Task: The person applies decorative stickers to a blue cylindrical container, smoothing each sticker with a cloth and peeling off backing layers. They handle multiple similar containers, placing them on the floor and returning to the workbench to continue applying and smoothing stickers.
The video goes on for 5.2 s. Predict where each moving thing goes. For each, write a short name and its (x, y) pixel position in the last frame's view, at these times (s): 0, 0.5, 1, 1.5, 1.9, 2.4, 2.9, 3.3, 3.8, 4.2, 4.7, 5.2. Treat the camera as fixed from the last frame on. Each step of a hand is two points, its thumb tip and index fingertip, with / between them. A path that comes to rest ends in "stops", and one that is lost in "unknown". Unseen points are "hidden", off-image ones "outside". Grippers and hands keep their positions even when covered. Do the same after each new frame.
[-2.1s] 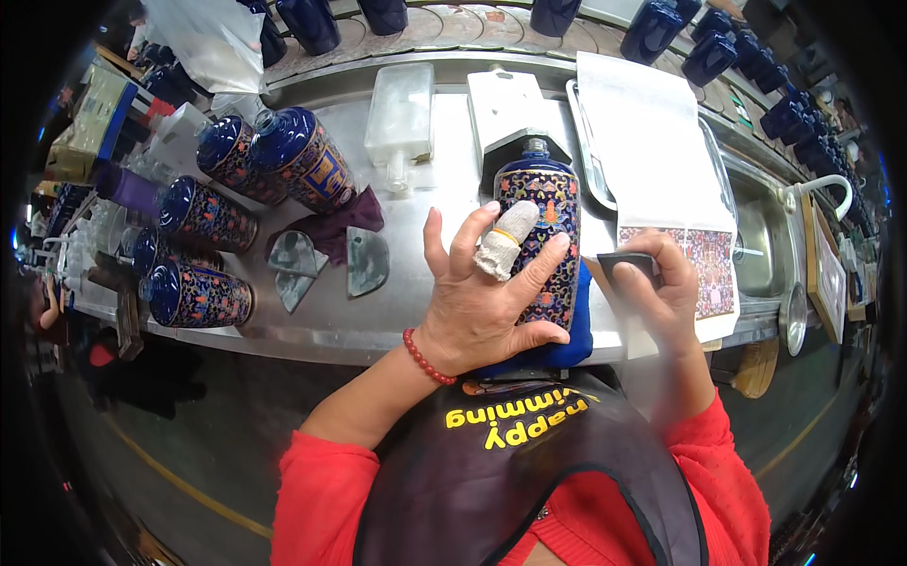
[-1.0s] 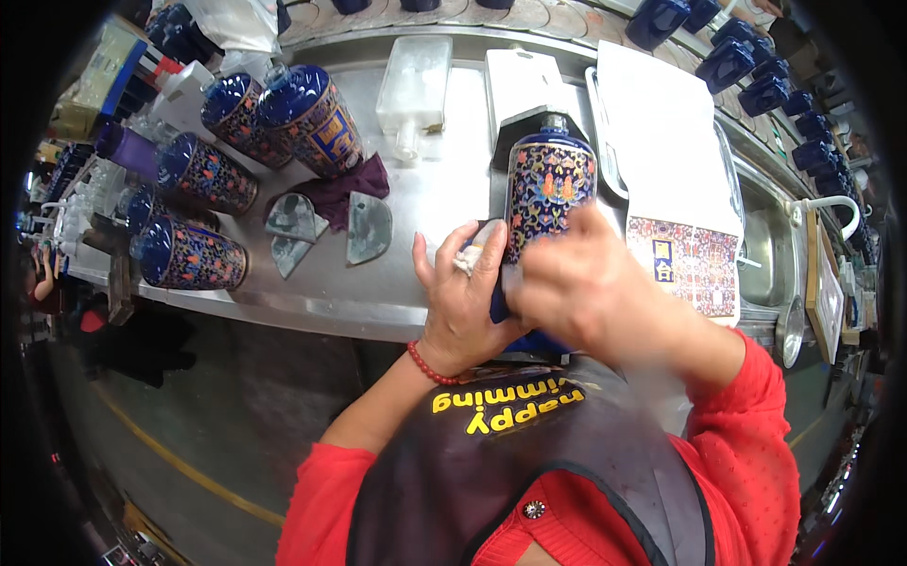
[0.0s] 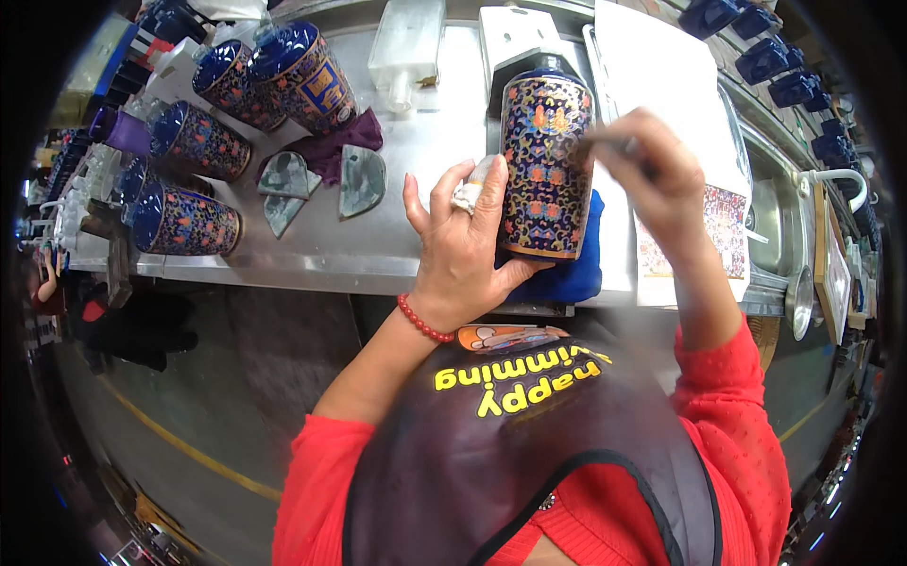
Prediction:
black scraper: (607, 146) (544, 285) (522, 226) (582, 93) (534, 290) (599, 100) (605, 80) (611, 65) (528, 265) (542, 333) (604, 133) (534, 341)
left hand: (548, 263)/(502, 157) (540, 265)/(490, 164) (532, 262)/(493, 171) (541, 270)/(497, 173) (541, 266)/(492, 170) (544, 272)/(496, 170) (538, 265)/(495, 169) (541, 268)/(494, 172) (540, 269)/(493, 166) (541, 271)/(484, 167) (541, 268)/(485, 163) (540, 266)/(491, 166)
right hand: (596, 173)/(590, 145) (564, 273)/(568, 263) (552, 185)/(549, 183) (569, 149)/(576, 141) (564, 252)/(559, 237) (598, 112)/(595, 102) (563, 219)/(570, 208) (594, 73)/(601, 71) (570, 249)/(566, 244) (582, 322)/(582, 315) (587, 178)/(592, 156) (573, 344)/(566, 334)

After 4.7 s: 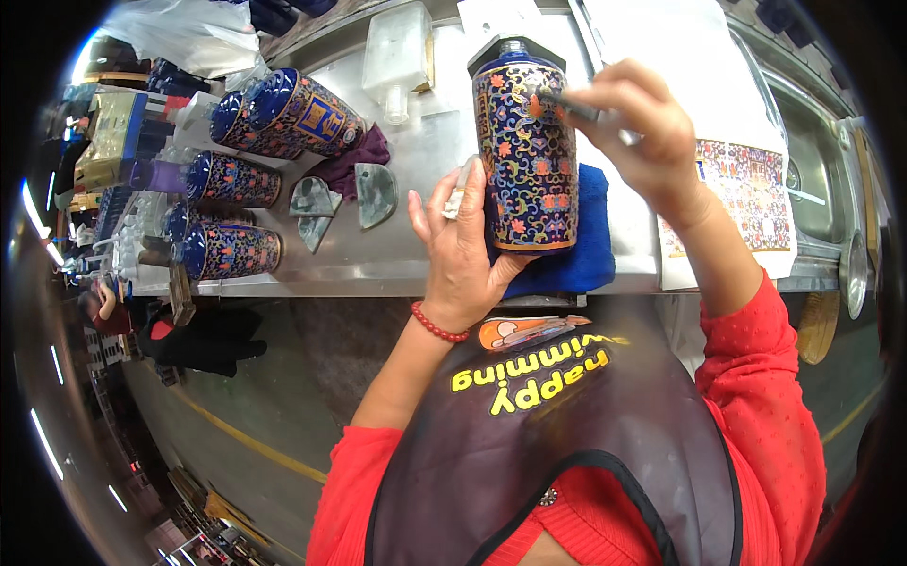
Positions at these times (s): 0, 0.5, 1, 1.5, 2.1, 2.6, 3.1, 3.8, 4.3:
black scraper: (574, 108) (535, 334) outside (588, 59) (612, 97) (622, 97) (595, 71) (570, 313) (562, 261)
left hand: (547, 257)/(474, 162) (548, 256)/(479, 163) (550, 259)/(482, 170) (544, 263)/(472, 154) (568, 181)/(509, 84) (575, 192)/(495, 77) (590, 235)/(549, 120) (551, 252)/(496, 150) (545, 258)/(471, 156)
right hand: (569, 160)/(562, 136) (580, 336)/(566, 326) (543, 13)/(550, 1) (583, 67)/(582, 59) (608, 98)/(608, 92) (617, 95)/(615, 91) (588, 82)/(588, 67) (574, 293)/(562, 277) (589, 282)/(575, 269)

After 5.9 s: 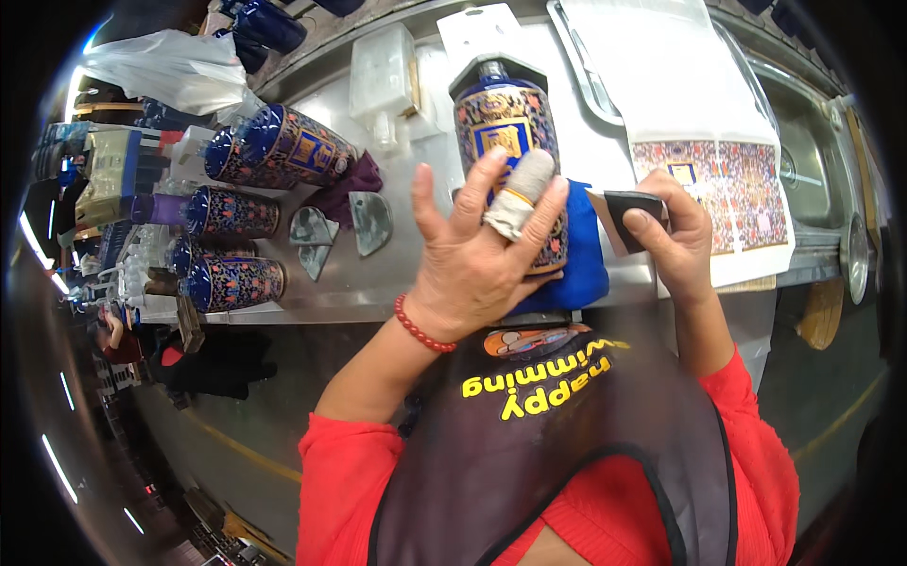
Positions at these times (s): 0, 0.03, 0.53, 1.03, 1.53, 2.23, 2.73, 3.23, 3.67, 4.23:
blue patterned bottle: (510, 170) (510, 171) (511, 175) (512, 175) (511, 174) (511, 185) (510, 224) (498, 297) (315, 494) (361, 421)
black scraper: (626, 218) (625, 218) (622, 223) (622, 223) (556, 270) (625, 242) (634, 224) (610, 250) (591, 259) (414, 264)
left hand: (556, 278)/(566, 203) (553, 274)/(559, 197) (545, 272)/(517, 182) (539, 273)/(480, 181) (534, 276)/(457, 186) (492, 74)/(505, 93) (472, 116)/(472, 113) (424, 273)/(397, 243) (269, 465)/(255, 459) (360, 416)/(356, 422)
right hand: (627, 215)/(631, 209) (626, 217)/(631, 211) (620, 227)/(622, 209) (614, 230)/(616, 207) (586, 299)/(572, 290) (630, 244)/(624, 227) (638, 227)/(627, 215) (617, 249)/(601, 241) (598, 246)/(571, 197) (405, 227)/(378, 219)

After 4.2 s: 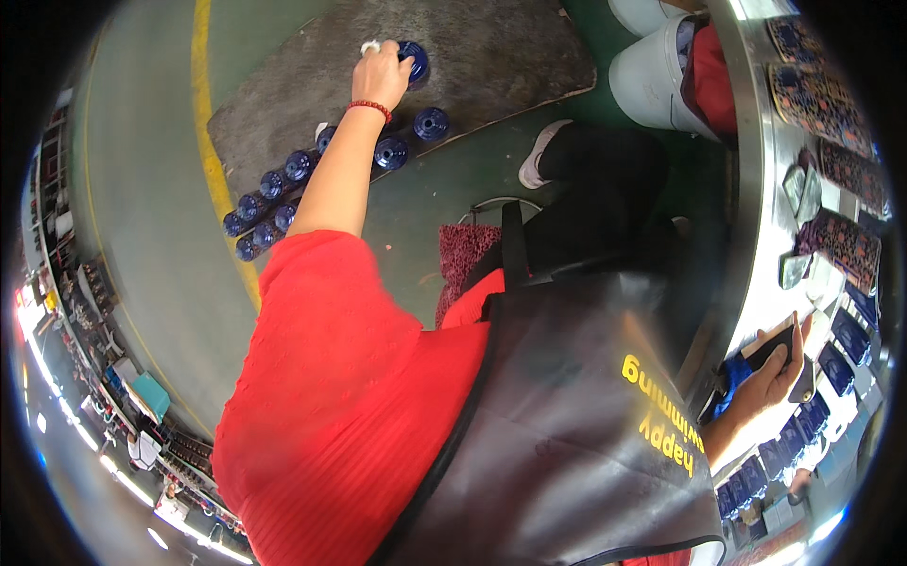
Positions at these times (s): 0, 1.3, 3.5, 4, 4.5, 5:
blue patterned bottle: (410, 64) (400, 103) stops
black scraper: (772, 354) (759, 317) hidden hidden hidden hidden
blue patterned bottle: (819, 106) (819, 106) (225, 254) (189, 229) (219, 208) (231, 208)
blue patterned bottle: hidden hidden hidden outside (229, 119) (223, 181)
left hand: (412, 57)/(393, 51) (519, 156)/(517, 140) (135, 261)/(130, 259) (164, 240)/(161, 247) (204, 215)/(200, 221) (219, 215)/(216, 221)

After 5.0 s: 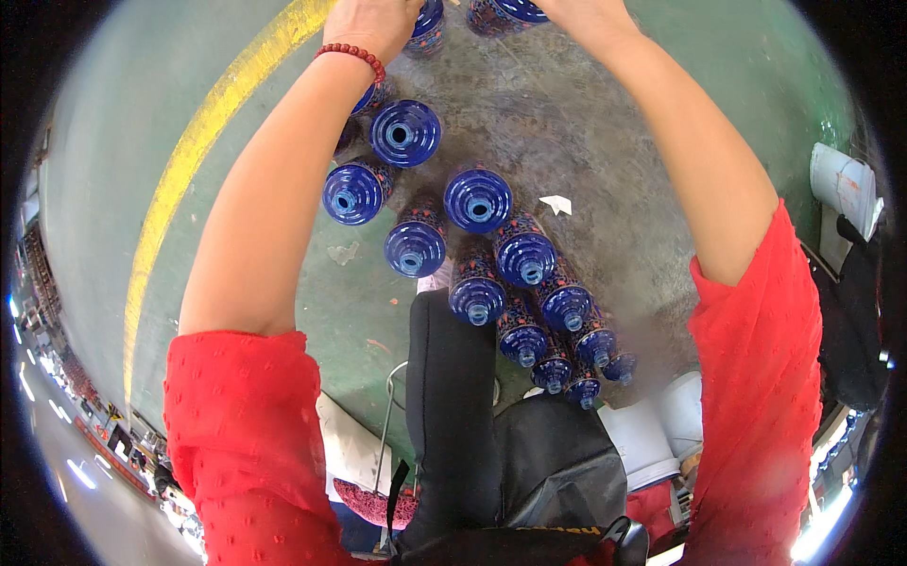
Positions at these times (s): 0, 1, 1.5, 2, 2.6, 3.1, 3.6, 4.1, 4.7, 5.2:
blue patterned bottle: (425, 25) (411, 22) (404, 27) stops
blue patterned bottle: (506, 13) outside stops
blue patterned bottle: outside outside outside outside outside outside (755, 43) outside outside outside
blue patterned bottle: hidden hidden hidden hidden outside outside (742, 460) (726, 330) (720, 46) outside
left hand: (413, 5)/outside outside (684, 331)/(696, 310) outside outside outside (778, 56)/(768, 25) outside (670, 82)/(660, 40) (627, 470)/(621, 452)
right hand: outside (645, 185)/(654, 161) (683, 507)/(690, 500) outside outside outside (735, 499)/(749, 491) (743, 380)/(753, 372) (752, 59)/(758, 61) outside

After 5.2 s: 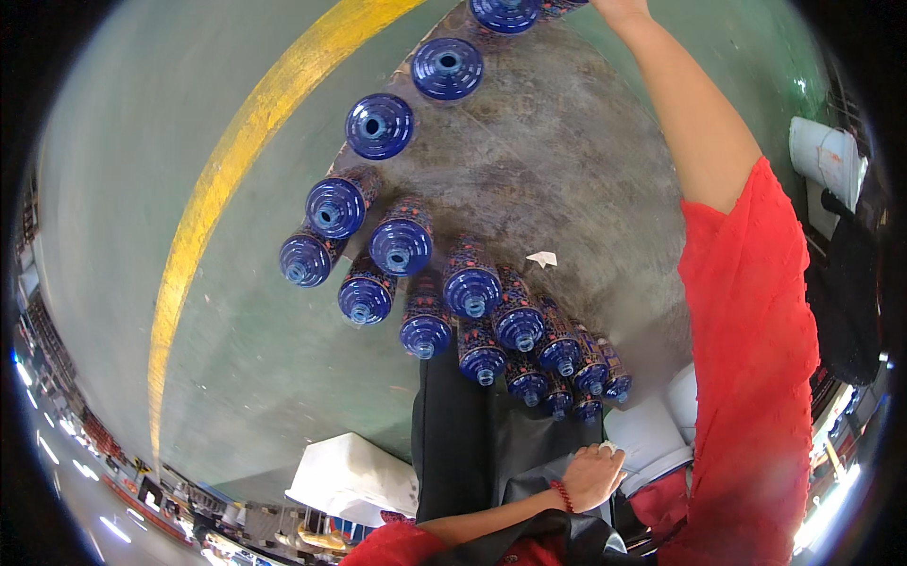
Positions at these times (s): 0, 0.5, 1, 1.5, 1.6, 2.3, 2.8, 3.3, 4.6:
blue patterned bottle: (446, 68) (446, 68) (442, 66) (428, 65) stops
blue patterned bottle: (506, 11) (506, 11) (497, 26) (488, 41) (489, 36) (484, 17) stops
blue patterned bottle: (564, 6) (552, 1) hidden hidden hidden (541, 10) (538, 3) outside outside
left hand: (621, 474)/(615, 460) (629, 463)/(623, 448) (633, 465)/(628, 450) (628, 471)/(623, 457) (626, 473)/(621, 458) (625, 472)/(621, 459) (623, 471)/(620, 458) (614, 470)/(613, 459) (639, 548)/(636, 546)
right hand: outside outside (440, 73)/(452, 51) (477, 20)/(494, 5) (492, 8)/outside outside outside (533, 74)/(552, 52) outside

